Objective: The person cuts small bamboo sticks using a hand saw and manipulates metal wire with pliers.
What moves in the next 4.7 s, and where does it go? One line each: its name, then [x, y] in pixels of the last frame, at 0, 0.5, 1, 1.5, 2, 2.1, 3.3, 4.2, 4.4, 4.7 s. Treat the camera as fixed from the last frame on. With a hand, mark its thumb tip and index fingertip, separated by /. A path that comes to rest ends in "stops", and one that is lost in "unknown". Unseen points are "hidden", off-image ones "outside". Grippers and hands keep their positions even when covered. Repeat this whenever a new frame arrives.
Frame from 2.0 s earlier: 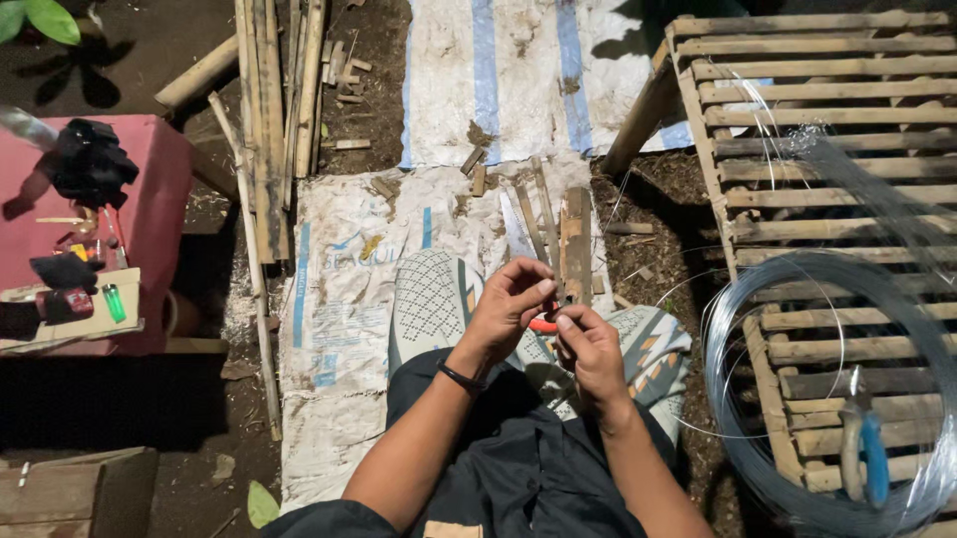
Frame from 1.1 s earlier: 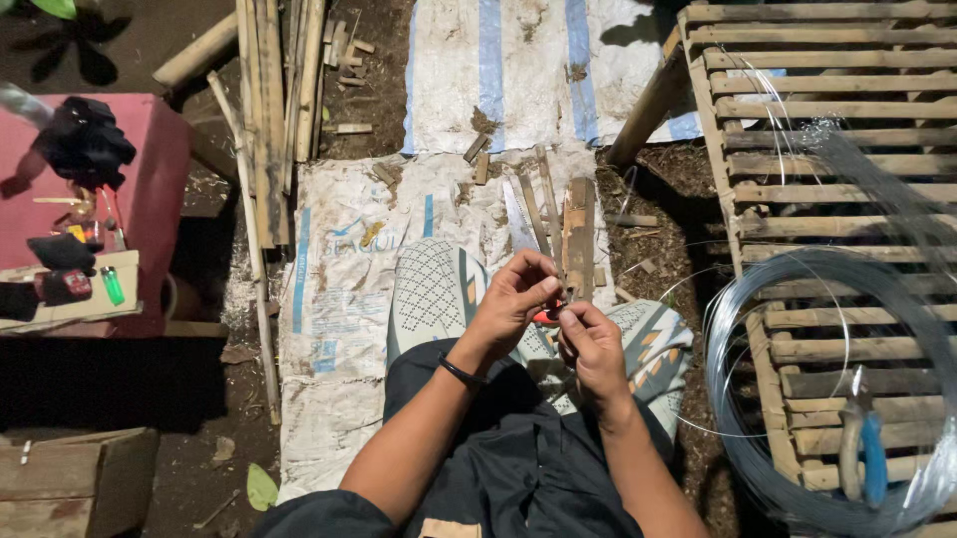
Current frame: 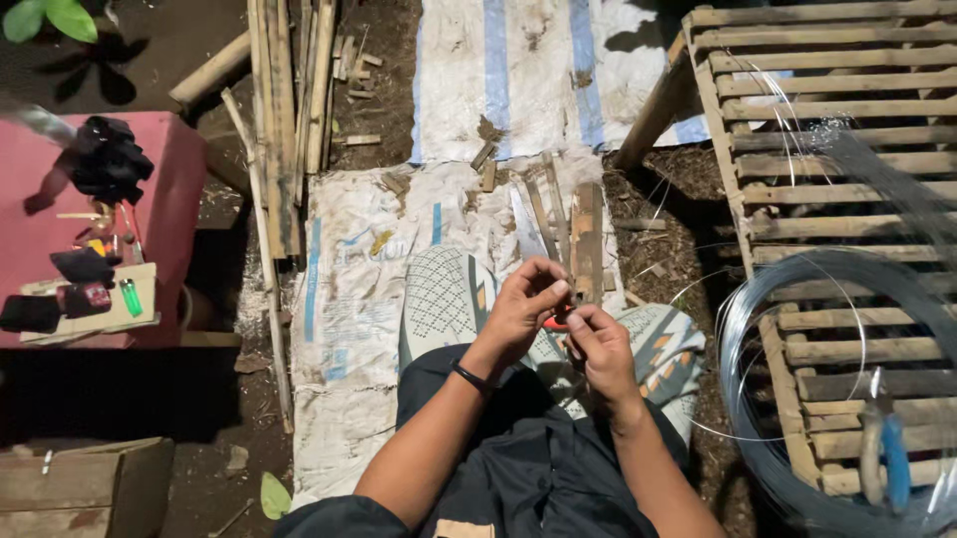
thin metal wire piece: [570, 302] [572, 301] [562, 290] [553, 280] [575, 288] [573, 290] [562, 293] stops
left hand: [562, 286]/[561, 277] [563, 285]/[561, 279] [555, 271]/[553, 266] [545, 254]/[544, 250] [568, 281]/[565, 270] [568, 277]/[566, 270] [557, 266]/[555, 266] stops
right hand: [573, 317]/[565, 326] [576, 317]/[566, 325] [565, 306]/[557, 301] [561, 297]/[555, 292] [575, 299]/[566, 297] [575, 302]/[565, 302] [567, 310]/[558, 311] stops

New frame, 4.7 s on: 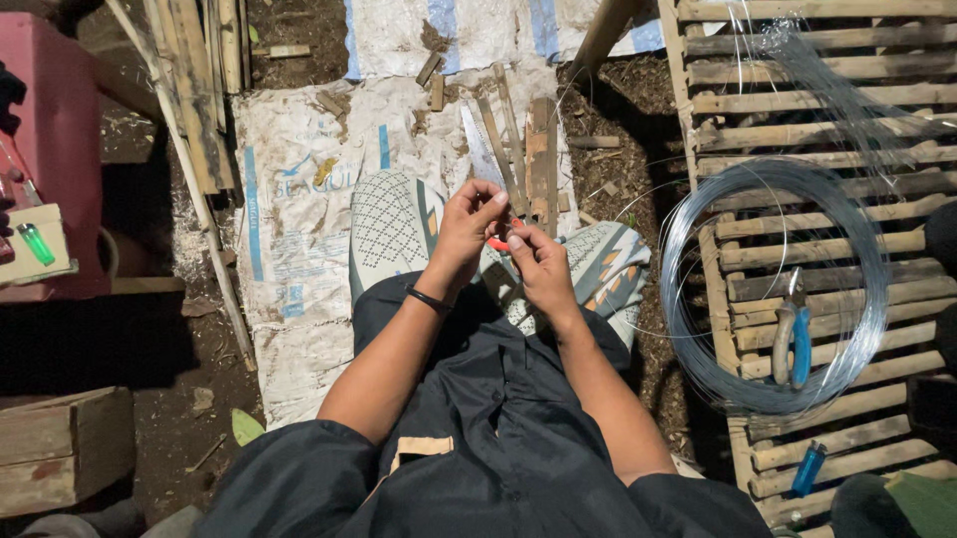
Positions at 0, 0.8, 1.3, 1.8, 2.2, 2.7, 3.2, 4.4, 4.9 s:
right hand: [512, 239]/[500, 238] [512, 239]/[502, 243] [515, 237]/[506, 243] [514, 240]/[502, 240] [512, 245]/[501, 248] [512, 244]/[499, 247] [512, 245]/[501, 246] [754, 56]/[756, 48] [799, 38]/[801, 37]

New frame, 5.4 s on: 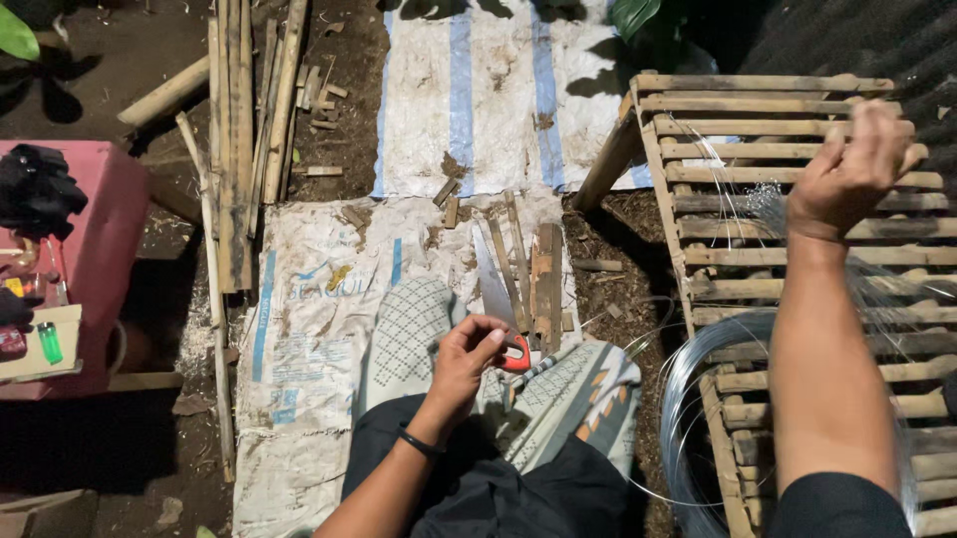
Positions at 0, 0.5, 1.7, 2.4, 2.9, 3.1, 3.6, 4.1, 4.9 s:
thin metal wire piece: [504, 341] [503, 336] [517, 362] [522, 365] [536, 377] [512, 350] [334, 258] [534, 354] [556, 398]
thin metal wire strand: [852, 149] [637, 322] [638, 336] [635, 361] [645, 349] [644, 364] [651, 345] [602, 341] [599, 366]
left hand: [501, 334]/[505, 330] [499, 333]/[504, 326] [516, 358]/[528, 347] [523, 364]/[520, 337] [533, 377]/[531, 349] [510, 348]/[508, 328] [334, 254]/[322, 240] [527, 352]/[537, 343] [556, 394]/[553, 401]
right hand: [846, 142]/[850, 115] [620, 330]/[626, 323] [533, 383]/[546, 359] [558, 385]/[559, 371] [561, 387]/[564, 373] [581, 377]/[579, 368] [658, 364]/[649, 353] [579, 372]/[585, 351] [575, 389]/[569, 394]

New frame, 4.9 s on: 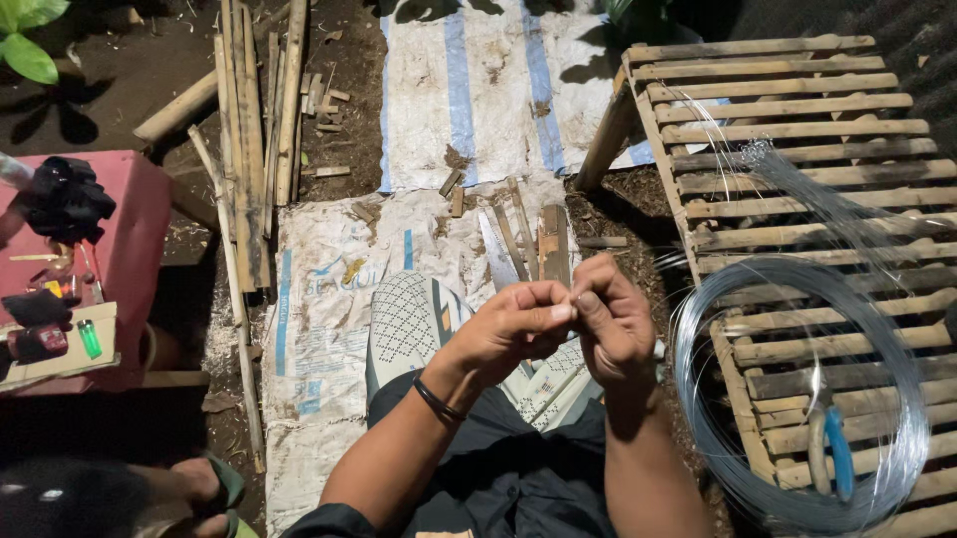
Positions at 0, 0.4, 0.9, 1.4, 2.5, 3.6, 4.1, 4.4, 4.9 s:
thin metal wire piece: [568, 311] [564, 296] [561, 289] [536, 272] [562, 281] [565, 295] [554, 303] [549, 298] [561, 320]
thin metal wire strand: [606, 276] [612, 266] [605, 240] [600, 260] [648, 262] [637, 269] [629, 269] [620, 272] [627, 282]
left hand: [567, 306]/[565, 316] [560, 298]/[565, 287] [555, 291]/[562, 284] [531, 274]/[533, 246] [550, 291]/[557, 263] [560, 307]/[563, 288] [546, 302]/[542, 282] [545, 297]/[531, 288] [555, 327]/[563, 309]
right hand: [584, 300]/[579, 307] [581, 281]/[576, 288] [573, 277]/[570, 275] [579, 282]/[582, 264] [575, 285]/[575, 272] [575, 282]/[578, 277] [558, 301]/[560, 299] [552, 308]/[555, 307] [575, 322]/[566, 318]

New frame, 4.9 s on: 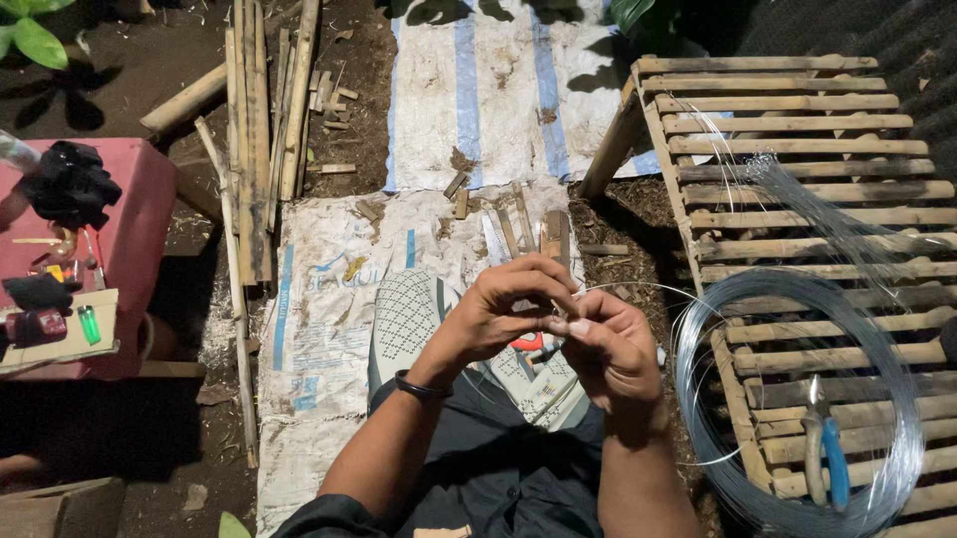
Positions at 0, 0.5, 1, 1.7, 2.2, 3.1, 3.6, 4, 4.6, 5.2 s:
thin metal wire piece: [568, 320] [561, 310] [559, 319] [549, 303] [559, 322] [548, 321] [546, 315] [544, 305] [545, 304] [541, 285]
thin metal wire strand: [636, 284] [636, 265] [629, 283] [630, 265] [625, 284] [610, 281] [614, 268] [615, 276] [595, 291] [582, 265]
left hand: [563, 326]/[571, 308] [557, 310]/[554, 309] [556, 322]/[556, 309] [550, 301]/[550, 305] [553, 322]/[552, 313] [542, 321]/[543, 309] [549, 312]/[540, 311] [540, 299]/[538, 298] [544, 305]/[546, 307] [536, 282]/[531, 287]
right hand: [582, 322]/[573, 318] [570, 317]/[569, 318] [577, 314]/[573, 318] [557, 316]/[562, 315] [571, 325]/[568, 323] [564, 317]/[566, 319] [556, 321]/[552, 320] [561, 301]/[558, 296] [652, 340]/[680, 313] [790, 428]/[832, 419]

